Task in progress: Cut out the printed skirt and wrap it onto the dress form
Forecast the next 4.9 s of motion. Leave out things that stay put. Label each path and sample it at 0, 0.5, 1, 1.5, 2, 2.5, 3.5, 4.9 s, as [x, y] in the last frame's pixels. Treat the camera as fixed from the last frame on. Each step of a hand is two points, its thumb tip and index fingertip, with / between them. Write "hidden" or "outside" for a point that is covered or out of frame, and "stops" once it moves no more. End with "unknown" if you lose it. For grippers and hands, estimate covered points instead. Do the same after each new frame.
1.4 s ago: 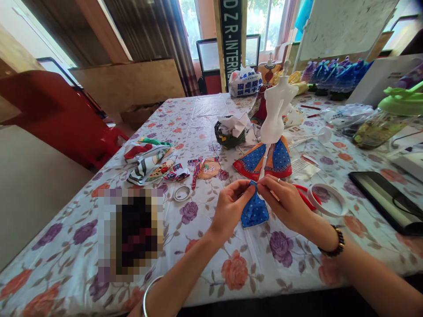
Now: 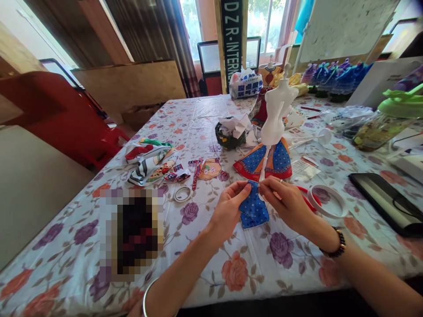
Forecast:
left hand: [253, 186]/[252, 186] [256, 190]/[251, 186] [262, 195]/[253, 184] [261, 194]/[255, 185] stops

